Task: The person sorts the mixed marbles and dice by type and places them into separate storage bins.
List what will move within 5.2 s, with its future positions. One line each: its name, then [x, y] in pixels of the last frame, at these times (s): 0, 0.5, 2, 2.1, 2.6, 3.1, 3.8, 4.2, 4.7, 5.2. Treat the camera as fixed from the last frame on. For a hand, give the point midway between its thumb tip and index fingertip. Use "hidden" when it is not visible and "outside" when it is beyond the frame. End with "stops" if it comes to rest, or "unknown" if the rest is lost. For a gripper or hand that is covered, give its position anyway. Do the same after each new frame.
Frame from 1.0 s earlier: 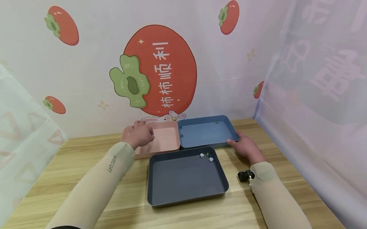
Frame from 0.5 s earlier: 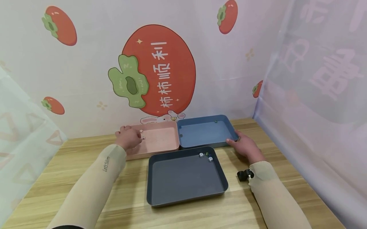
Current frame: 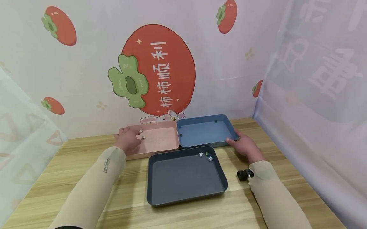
white die: [201, 154] [201, 154] [199, 155] [199, 155] [198, 158] [198, 158] [191, 147] [170, 138] [151, 140] [141, 142]
left hand: [140, 138] [158, 127] [200, 158] [200, 158] [200, 160] [200, 159] [191, 149] [170, 140] [150, 140] [140, 143]

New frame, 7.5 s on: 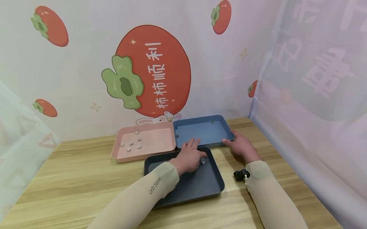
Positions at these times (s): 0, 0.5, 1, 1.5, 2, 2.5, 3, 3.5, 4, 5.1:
white die: [203, 161] [200, 165] [199, 165] [177, 147] [152, 140] [145, 142] [144, 143] stops
left hand: [203, 160] [201, 167] [200, 166] [177, 149] [152, 142] [145, 143] [144, 144] [149, 138] [183, 144] [204, 155]

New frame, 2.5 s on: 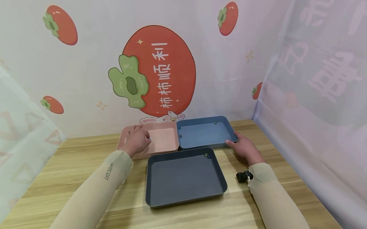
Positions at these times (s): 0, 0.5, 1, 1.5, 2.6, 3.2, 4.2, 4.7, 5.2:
green glass marble: [206, 155] [206, 155] [206, 155] [206, 155] [206, 155] [206, 154] [205, 153] [194, 140] hidden
left hand: [149, 142] [147, 143] [152, 137] [187, 144] [207, 156] [208, 155] [206, 154] [195, 141] [187, 137]

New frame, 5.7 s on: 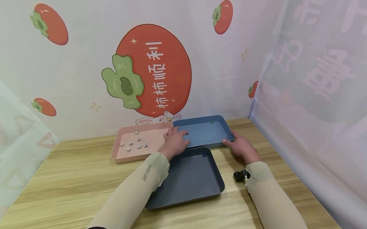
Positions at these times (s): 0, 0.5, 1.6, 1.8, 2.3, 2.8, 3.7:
blue glass marble: [204, 155] [204, 155] [202, 157] [201, 157] [201, 153] [191, 139] hidden
left hand: [189, 138] [205, 155] [203, 159] [201, 160] [202, 157] [193, 142] [181, 135]

